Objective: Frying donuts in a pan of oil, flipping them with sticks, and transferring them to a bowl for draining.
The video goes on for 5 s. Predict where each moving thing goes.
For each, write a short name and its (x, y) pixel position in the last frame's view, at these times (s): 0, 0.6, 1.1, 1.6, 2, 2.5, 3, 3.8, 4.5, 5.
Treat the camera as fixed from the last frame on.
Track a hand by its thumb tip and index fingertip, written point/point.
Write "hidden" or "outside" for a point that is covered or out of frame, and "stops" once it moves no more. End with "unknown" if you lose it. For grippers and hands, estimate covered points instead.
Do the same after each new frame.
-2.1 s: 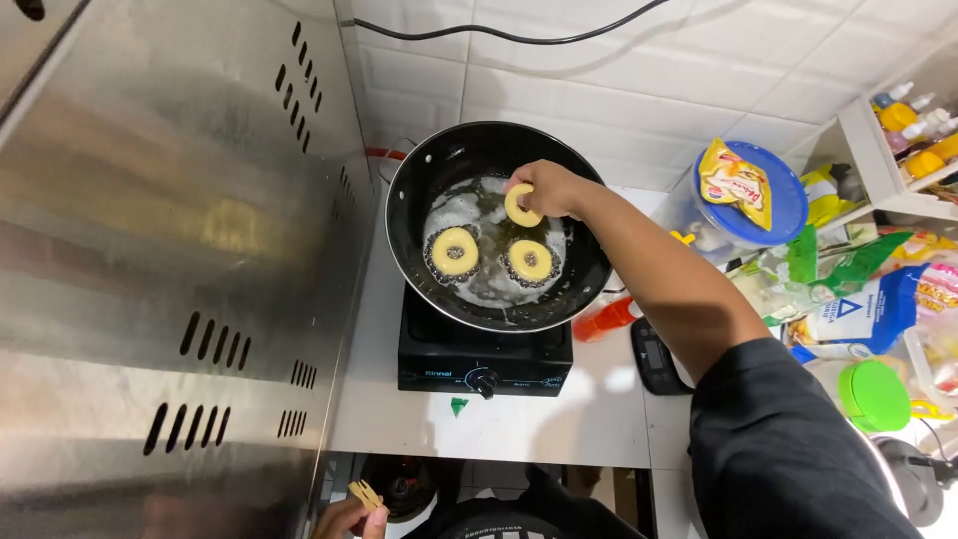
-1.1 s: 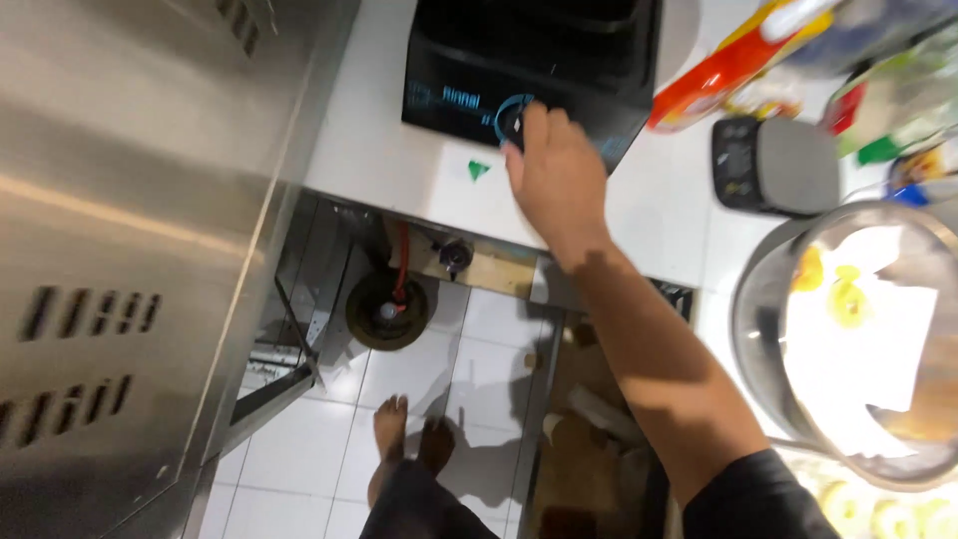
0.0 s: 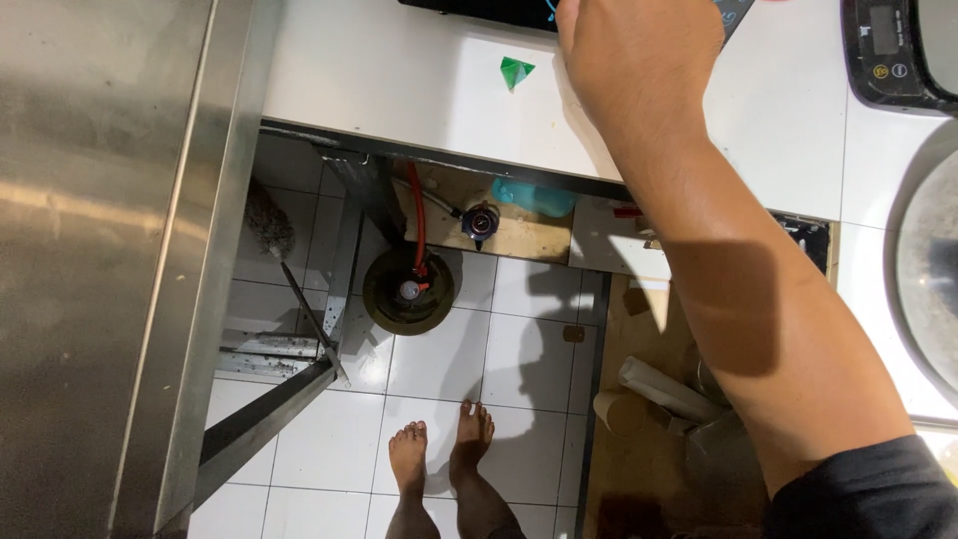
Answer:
wooden stick: hidden hidden hidden (718, 330) outside outside outside outside outside outside
wooden stick: hidden hidden hidden (684, 319) (722, 18) hidden outside outside hidden hidden
right hand: outside/(608, 36) (563, 64)/(629, 56) unknown

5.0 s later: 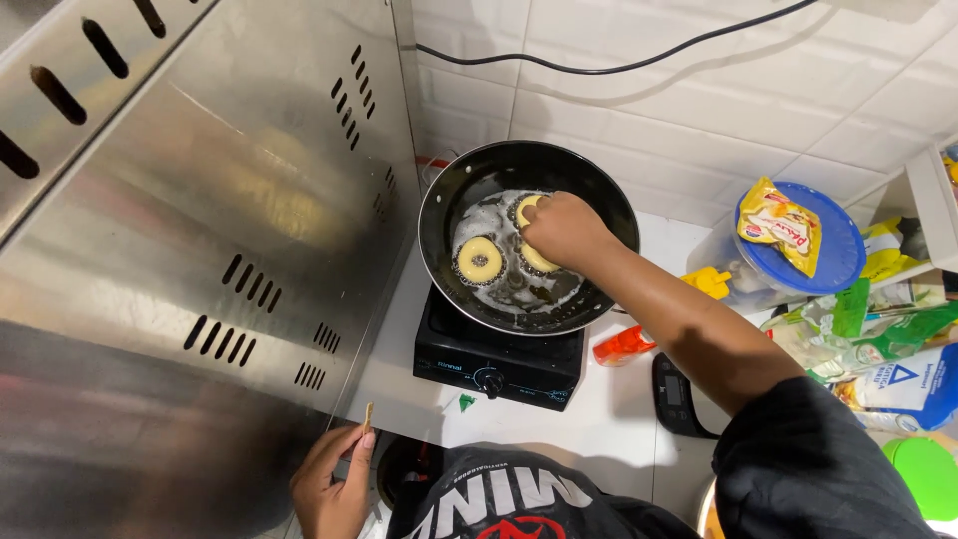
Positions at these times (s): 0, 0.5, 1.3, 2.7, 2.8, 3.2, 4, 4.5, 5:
pale ring donut: (479, 259) (479, 259) (485, 257) (492, 288) (490, 286) (485, 270) (483, 235) (492, 220) (492, 220)
wooden stick: (368, 416) (370, 412) (363, 422) (360, 423) (361, 424) (360, 423) (357, 421) (418, 377) (482, 338)
wooden stick: hidden (494, 247) hidden (504, 276) (504, 273) (499, 254) (547, 275) (585, 291) (602, 328)
left hand: (371, 436)/(371, 427) (371, 432)/(372, 422) (364, 442)/(369, 432) (363, 444)/(364, 433) (364, 444)/(364, 433) (363, 444)/(364, 433) (364, 441)/(362, 429) (407, 403)/(411, 386) (480, 370)/(482, 364)
right hand: (548, 234)/(545, 240) (518, 236)/(520, 238) (528, 243)/(516, 244) (518, 263)/(513, 268) (516, 261)/(513, 265) (518, 243)/(513, 250) (539, 220)/(535, 225) (622, 319)/(607, 310) (626, 364)/(623, 341)

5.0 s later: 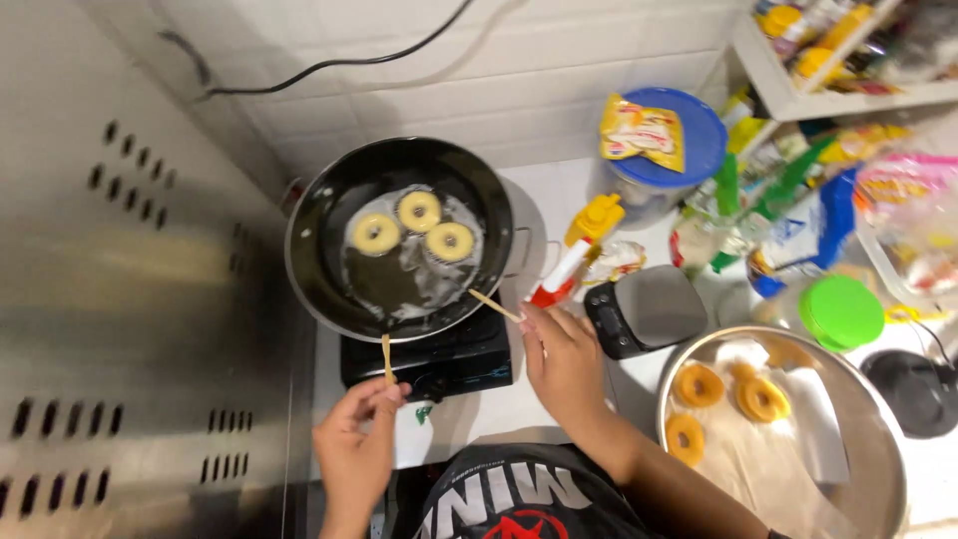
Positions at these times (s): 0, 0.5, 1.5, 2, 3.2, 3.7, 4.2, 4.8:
wooden stick: (388, 361) (477, 343) (489, 360) outside outside hidden hidden outside
wooden stick: (495, 305) (510, 344) (492, 357) outside outside hidden hidden outside
left hand: (396, 393)/(398, 385) (500, 373)/(491, 368) (513, 388)/(505, 385) outside outside unknown
right hand: (529, 331)/(519, 310) (525, 376)/(523, 369) outside outside outside outside outside outside

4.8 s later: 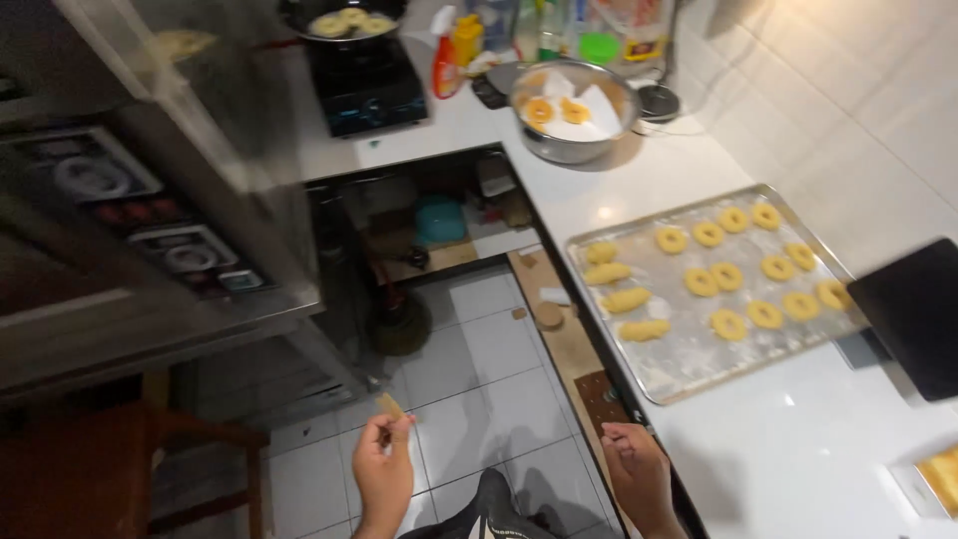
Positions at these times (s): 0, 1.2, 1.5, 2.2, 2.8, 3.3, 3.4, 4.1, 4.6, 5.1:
wooden stick: (389, 406) (373, 341) (416, 259) (438, 80) (420, 84) stops
wooden stick: (394, 404) (403, 322) (492, 261) (584, 111) (575, 117) (574, 121) (573, 122) (582, 112) (586, 116) (576, 126)
golden fried donut: (575, 111) (575, 111) (575, 111) (575, 111) (575, 111) (575, 111) (575, 111) (577, 112) (579, 120) (563, 130)
left hand: (402, 420)/(406, 424) (386, 356)/(388, 357) (426, 272)/(431, 275) (437, 88)/(439, 87) (424, 91)/(423, 89) stops
right hand: (608, 438)/(606, 427) (404, 342)/(404, 341) (501, 277)/(498, 277) (588, 121)/(587, 125) (577, 126)/(575, 125) (573, 132)/(573, 129) (571, 131)/(573, 129) (598, 119)/(592, 123) (597, 112)/(592, 118) (584, 124)/(580, 129)

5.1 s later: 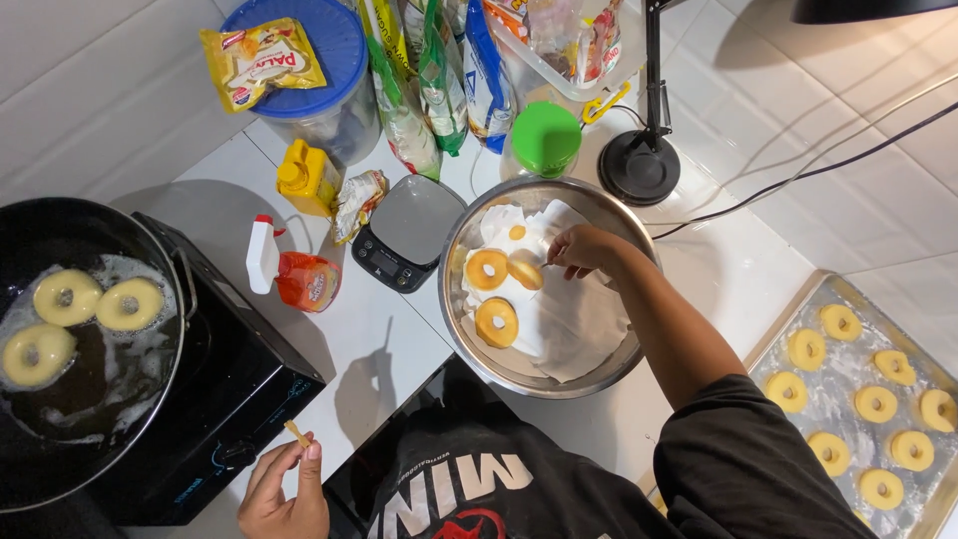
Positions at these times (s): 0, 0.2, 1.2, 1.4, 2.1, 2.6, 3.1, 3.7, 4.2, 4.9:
wooden stick: (296, 433) (294, 430) (285, 422) (289, 421) (283, 428) (281, 432) (283, 434) (275, 443) (276, 444) (300, 412)
wooden stick: (545, 265) (550, 261) (563, 258) (562, 258) (560, 257) (537, 267) (519, 266) (492, 267) (492, 274) (561, 265)
golden fried donut: (525, 271) (529, 268) (543, 257) (544, 257) (552, 242) stops
golden fried donut: (486, 269) (486, 269) (486, 269) (486, 269) (486, 269) (486, 269) (486, 269) (483, 268) (472, 280) (539, 270)
left hand: (318, 443)/(311, 438) (314, 440)/(309, 436) (307, 433)/(303, 429) (311, 432)/(307, 428) (304, 440)/(300, 433) (303, 445)/(298, 439) (305, 444)/(302, 439) (298, 451)/(295, 449) (301, 453)/(295, 451) (319, 427)/(315, 423)
right hand: (556, 261)/(551, 266) (559, 258)/(557, 262) (574, 265)/(570, 262) (564, 275)/(556, 267) (564, 267)/(568, 269) (564, 274)/(561, 284) (535, 270)/(529, 258) (521, 273)/(509, 270) (501, 277)/(499, 277) (587, 265)/(579, 268)

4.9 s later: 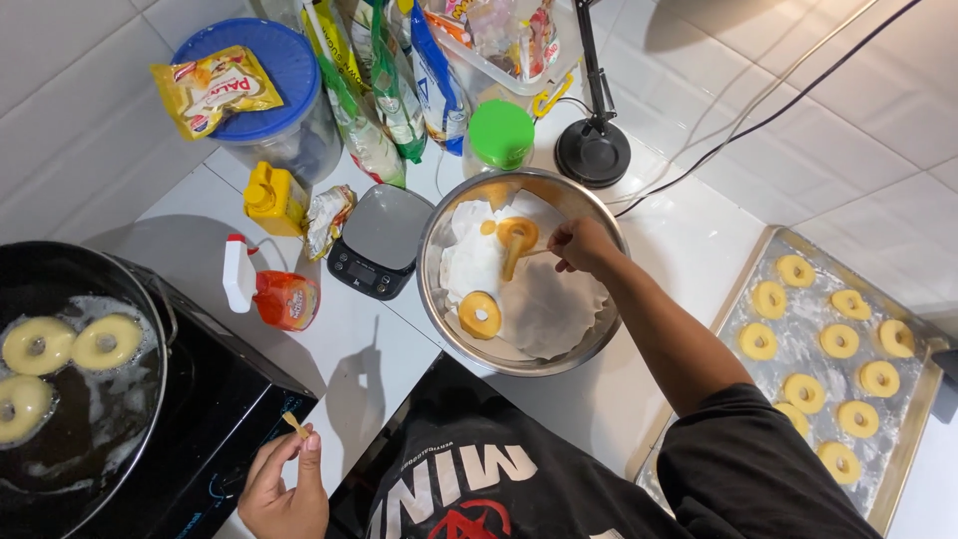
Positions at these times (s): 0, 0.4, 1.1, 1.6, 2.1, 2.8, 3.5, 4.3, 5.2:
wooden stick: (295, 424) (301, 415) (269, 452) (254, 481) (255, 468) (273, 432) (270, 448) (266, 452) (275, 442)
wooden stick: (533, 252) (536, 248) hidden hidden (553, 301) (538, 240) (487, 301) (495, 313) hidden
golden fried donut: (512, 259) (471, 267) (464, 272) (478, 279) (547, 319) (544, 279) stops
golden fried donut: (479, 314) (479, 314) (479, 314) (479, 314) (479, 314) (479, 314) (478, 313) (481, 324) (535, 317)
left hand: (316, 436)/(311, 432) (320, 428)/(314, 425) (291, 460)/(287, 458) (272, 496)/(270, 486) (279, 475)/(274, 471) (296, 444)/(287, 438) (295, 456)/(287, 454) (293, 461)/(284, 455) (300, 453)/(291, 447)
right hand: (557, 248)/(550, 252) (571, 242)/(558, 241) (474, 257)/(475, 250) (463, 246)/(467, 230) (552, 278)/(549, 286) (553, 225)/(550, 226) (500, 291)/(506, 296) (503, 307)/(502, 313) (571, 288)/(574, 289)

